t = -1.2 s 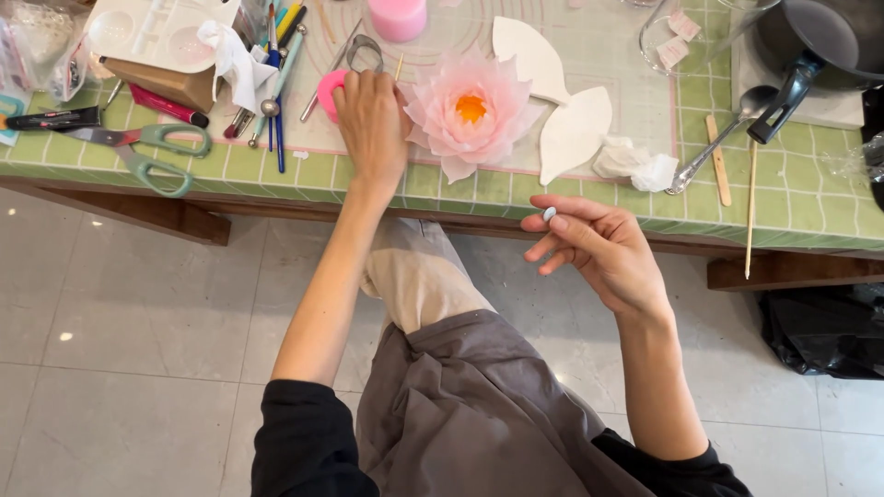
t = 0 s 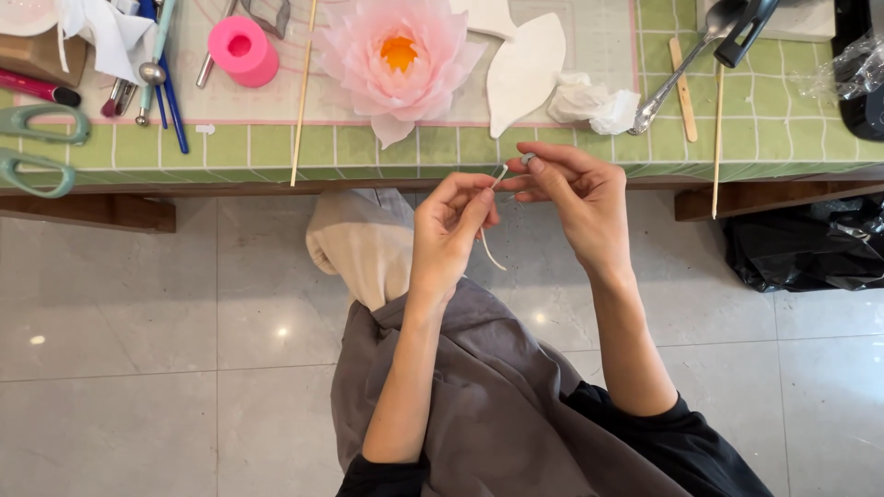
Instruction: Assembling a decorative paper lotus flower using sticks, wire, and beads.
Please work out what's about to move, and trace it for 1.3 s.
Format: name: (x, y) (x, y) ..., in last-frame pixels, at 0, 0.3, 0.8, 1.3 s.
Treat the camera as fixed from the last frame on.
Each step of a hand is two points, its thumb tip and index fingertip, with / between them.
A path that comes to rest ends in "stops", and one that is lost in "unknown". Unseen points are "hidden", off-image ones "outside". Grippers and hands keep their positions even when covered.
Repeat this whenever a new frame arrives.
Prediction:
small round metal wick tab: (528, 160) (513, 167) (505, 169) (503, 175)
short white wick string: (482, 224) (472, 204) stops
right hand: (537, 163)/(523, 146) (519, 171)/(508, 150) (517, 174)/(508, 149) (512, 180)/(505, 158)

